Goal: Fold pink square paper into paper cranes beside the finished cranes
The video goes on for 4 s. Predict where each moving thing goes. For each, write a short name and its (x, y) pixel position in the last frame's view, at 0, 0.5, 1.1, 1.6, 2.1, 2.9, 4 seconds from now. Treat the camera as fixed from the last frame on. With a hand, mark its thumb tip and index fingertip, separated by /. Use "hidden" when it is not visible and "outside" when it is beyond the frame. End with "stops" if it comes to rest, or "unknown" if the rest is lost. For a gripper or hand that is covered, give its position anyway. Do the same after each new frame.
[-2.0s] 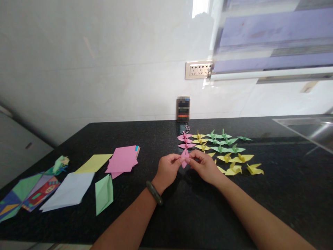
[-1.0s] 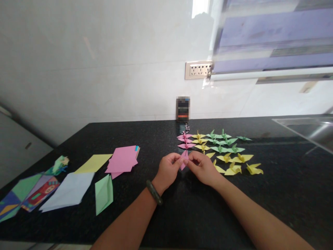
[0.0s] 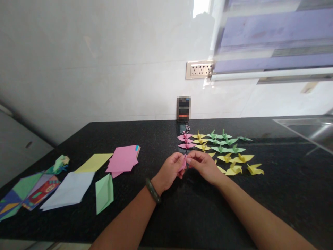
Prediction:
right hand: (187, 160)/(188, 163) (187, 160)/(188, 164) (188, 161)/(188, 161) (190, 163)/(189, 164) (190, 163)/(187, 165) (188, 166)/(185, 166) (185, 161)/(186, 166)

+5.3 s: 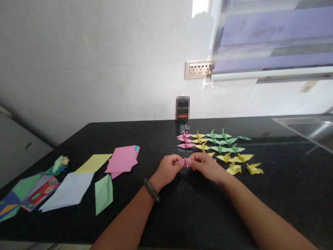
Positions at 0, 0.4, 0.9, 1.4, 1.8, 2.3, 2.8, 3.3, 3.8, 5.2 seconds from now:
pink paper crane: (187, 162) (187, 160) (186, 158) (186, 157) (187, 154) (186, 154) (187, 153) (185, 158) (186, 157) (187, 155)
left hand: (187, 162)/(185, 166) (184, 160)/(186, 166) (182, 157)/(185, 161) (181, 157)/(185, 161) (182, 158)/(183, 161) (179, 156)/(177, 163) (164, 146)/(177, 161) (180, 155)/(183, 162) (180, 156)/(184, 163) (177, 155)/(178, 161)
right hand: (186, 161)/(190, 166) (191, 158)/(192, 162) (191, 157)/(189, 160) (191, 155)/(189, 159) (190, 155)/(192, 161) (190, 155)/(193, 160) (191, 154)/(193, 159) (192, 154)/(197, 162) (197, 152)/(196, 163) (198, 151)/(200, 159)

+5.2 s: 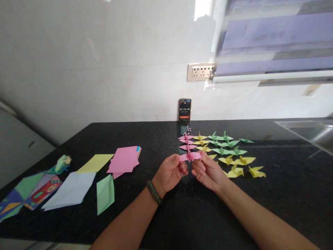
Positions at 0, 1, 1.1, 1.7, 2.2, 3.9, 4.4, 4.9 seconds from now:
pink square paper sheet: (124, 159) (124, 159) (124, 159) (124, 159) (124, 159) hidden (128, 151) (170, 137)
left hand: (180, 156)/(180, 163) (185, 154)/(181, 161) (186, 154)/(182, 160) (186, 153)/(182, 158) (167, 151)/(160, 149) unknown
right hand: (200, 153)/(202, 161) (209, 144)/(210, 150) (212, 143)/(212, 148) (216, 141)/(214, 146) (214, 142)/(213, 147) (211, 143)/(210, 149) (211, 143)/(211, 149) (208, 142)/(196, 151)

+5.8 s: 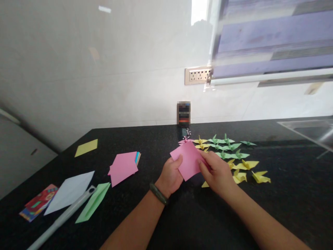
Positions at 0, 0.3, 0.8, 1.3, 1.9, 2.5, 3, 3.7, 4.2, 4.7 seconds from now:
pink square paper sheet: (187, 160) (183, 161) (190, 187) (191, 181) (190, 182) (191, 182) (191, 182) (195, 175) (195, 175) (194, 172)
left hand: (184, 154)/(189, 149) (183, 157)/(194, 153) (200, 175)/(204, 184) (201, 181)/(200, 182) (196, 170)/(197, 182) (197, 172)/(198, 182) (197, 173)/(199, 183) (194, 170)/(194, 179) (194, 170)/(194, 180) (193, 167)/(194, 176)
right hand: (200, 162)/(195, 153) (189, 176)/(183, 165) (195, 167)/(193, 156) (195, 164)/(192, 164) (194, 165)/(195, 170) (193, 164)/(195, 170) (194, 164)/(195, 169) (199, 158)/(201, 165) (198, 159)/(199, 164) (197, 159)/(196, 160)

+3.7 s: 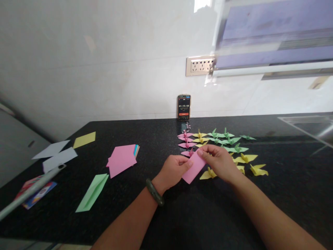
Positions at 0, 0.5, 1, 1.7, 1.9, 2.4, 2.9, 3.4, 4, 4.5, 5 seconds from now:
pink square paper sheet: (194, 167) (194, 167) (193, 164) (192, 157) (190, 156) (195, 156) (189, 161) (190, 158) (188, 157) (188, 159) (188, 156)
left hand: (193, 162)/(193, 171) (193, 162)/(192, 172) (192, 159)/(193, 168) (188, 155)/(191, 161) (186, 153)/(188, 161) (194, 159)/(192, 171) (190, 156)/(191, 156) (190, 161)/(193, 156) (180, 155)/(183, 157) (185, 158)/(188, 160) (176, 152)/(180, 155)
right hand: (198, 151)/(200, 157) (198, 151)/(198, 156) (197, 152)/(195, 153) (193, 158)/(194, 162) (193, 156)/(202, 164) (200, 149)/(201, 154) (193, 155)/(194, 160) (195, 161)/(192, 163) (198, 157)/(196, 160) (194, 159)/(193, 162) (200, 156)/(199, 157)

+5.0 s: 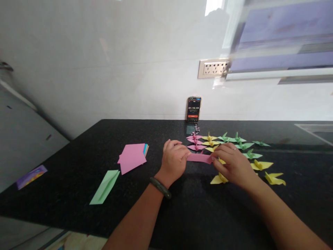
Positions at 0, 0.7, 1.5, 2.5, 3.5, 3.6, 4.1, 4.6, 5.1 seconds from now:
pink square paper sheet: (199, 158) (190, 152) (195, 161) (206, 151) (213, 157) (212, 157) (204, 150) (210, 153) (212, 154)
left hand: (188, 153)/(191, 156) (179, 147)/(181, 151) (190, 155)/(191, 159) (200, 141)/(201, 144) (213, 154)/(213, 151) (213, 153)/(213, 150) (206, 148)/(206, 145) (210, 151)/(213, 148) (214, 152)/(215, 150)
right hand: (212, 159)/(211, 160) (217, 149)/(218, 150) (202, 161)/(199, 156) (213, 155)/(213, 162) (217, 151)/(219, 157) (219, 149)/(218, 157) (213, 160)/(213, 164) (215, 151)/(217, 155) (215, 150)/(217, 153)

